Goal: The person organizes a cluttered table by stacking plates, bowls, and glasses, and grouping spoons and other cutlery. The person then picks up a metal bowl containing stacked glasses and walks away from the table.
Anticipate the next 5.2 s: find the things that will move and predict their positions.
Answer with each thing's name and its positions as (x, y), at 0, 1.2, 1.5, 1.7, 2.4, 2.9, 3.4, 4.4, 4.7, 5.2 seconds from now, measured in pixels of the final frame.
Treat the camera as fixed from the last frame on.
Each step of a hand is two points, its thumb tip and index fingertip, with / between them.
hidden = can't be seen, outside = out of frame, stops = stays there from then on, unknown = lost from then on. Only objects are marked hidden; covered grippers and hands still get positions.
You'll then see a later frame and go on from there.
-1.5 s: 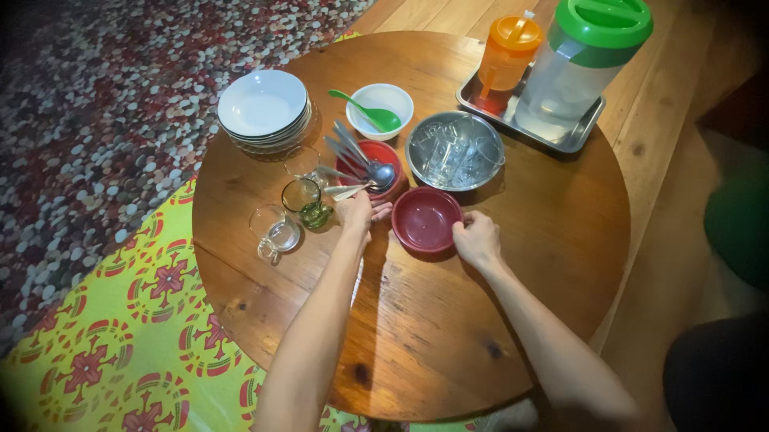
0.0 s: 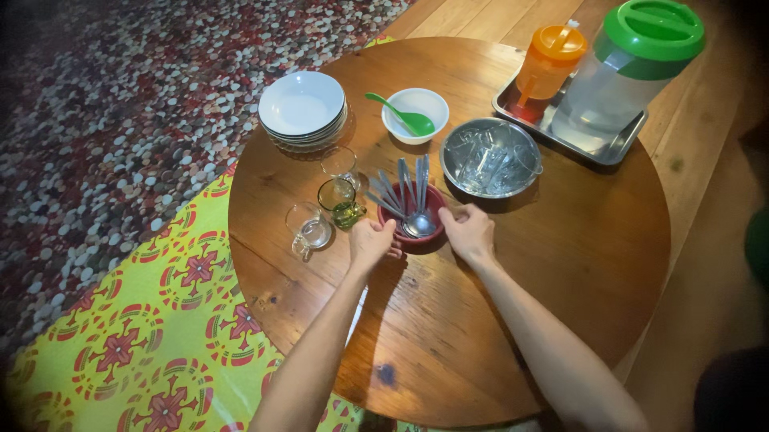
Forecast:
white plastic bowl: (416, 115) (413, 113) (414, 115) (416, 100) (423, 134) (445, 202) (469, 232) (471, 241) stops
green plastic serving spoon: (407, 119) (407, 119) (405, 117) (407, 101) (412, 135) (432, 200) (453, 226) (401, 207) (397, 208) (395, 210)
left hand: (392, 221)/(388, 236) (380, 220)/(385, 222) (382, 223)/(385, 223) (385, 223)/(386, 222) (388, 224)/(384, 229) (392, 199)/(383, 191) (436, 218)/(433, 211) (379, 215)/(377, 211) (384, 209)/(383, 207) (389, 221)/(381, 239)
right hand: (442, 208)/(456, 210) (412, 148)/(419, 145) (410, 138)/(420, 139) (410, 127)/(417, 130) (431, 178)/(431, 169) (449, 246)/(456, 233) (467, 273)/(474, 261) (470, 284)/(479, 272) (469, 284)/(485, 264) (474, 275)/(494, 259)

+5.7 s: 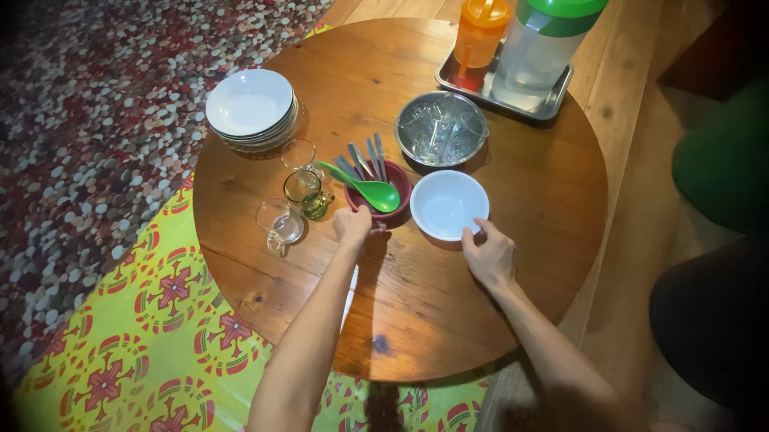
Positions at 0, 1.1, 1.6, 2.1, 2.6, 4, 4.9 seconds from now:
red bowl with metal spoons: (379, 191) (393, 198) (379, 197) (376, 184) stops
white plastic bowl: (449, 205) (396, 217) (385, 212) (381, 189) stops
green plastic serving spoon: (368, 190) (386, 196) (375, 196) (372, 189) stops
clear glass mug: (280, 222) (280, 222) (280, 222) (280, 222) (278, 223) (290, 189) (290, 189)
left hand: (364, 206)/(374, 211) (369, 208)/(369, 209) (356, 205)/(351, 197) (312, 220)/(305, 213) (282, 233)/(250, 224) (364, 187)/(362, 182) (444, 157)/(421, 155)
right hand: (467, 231)/(476, 219) (431, 205)/(424, 208) (409, 207)/(406, 209) (397, 196)/(417, 181) (323, 210)/(328, 194) (442, 164)/(444, 167) (475, 159)/(479, 149)

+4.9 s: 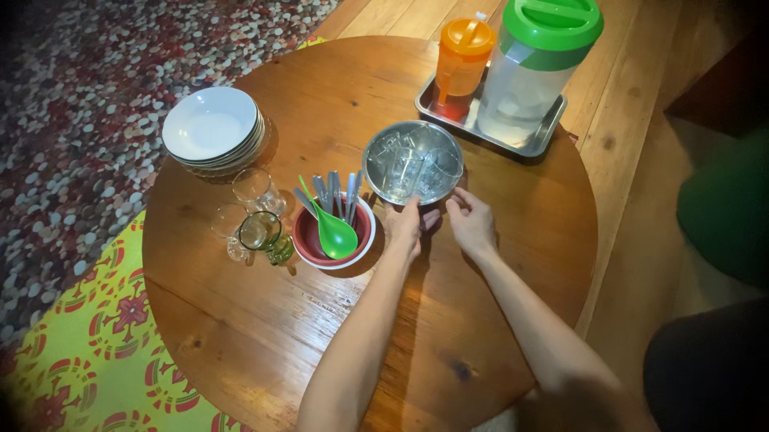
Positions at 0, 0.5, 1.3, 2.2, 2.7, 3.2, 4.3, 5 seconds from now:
metal bowl with glasses: (413, 163) (417, 177) (418, 198) outside outside outside outside outside
left hand: (416, 196)/(395, 190) (412, 210)/(411, 200) (396, 239)/(397, 224) outside unknown
right hand: (449, 202)/(455, 189) (472, 173)/(466, 172) (452, 172)/(455, 179) outside outside outside outside outside

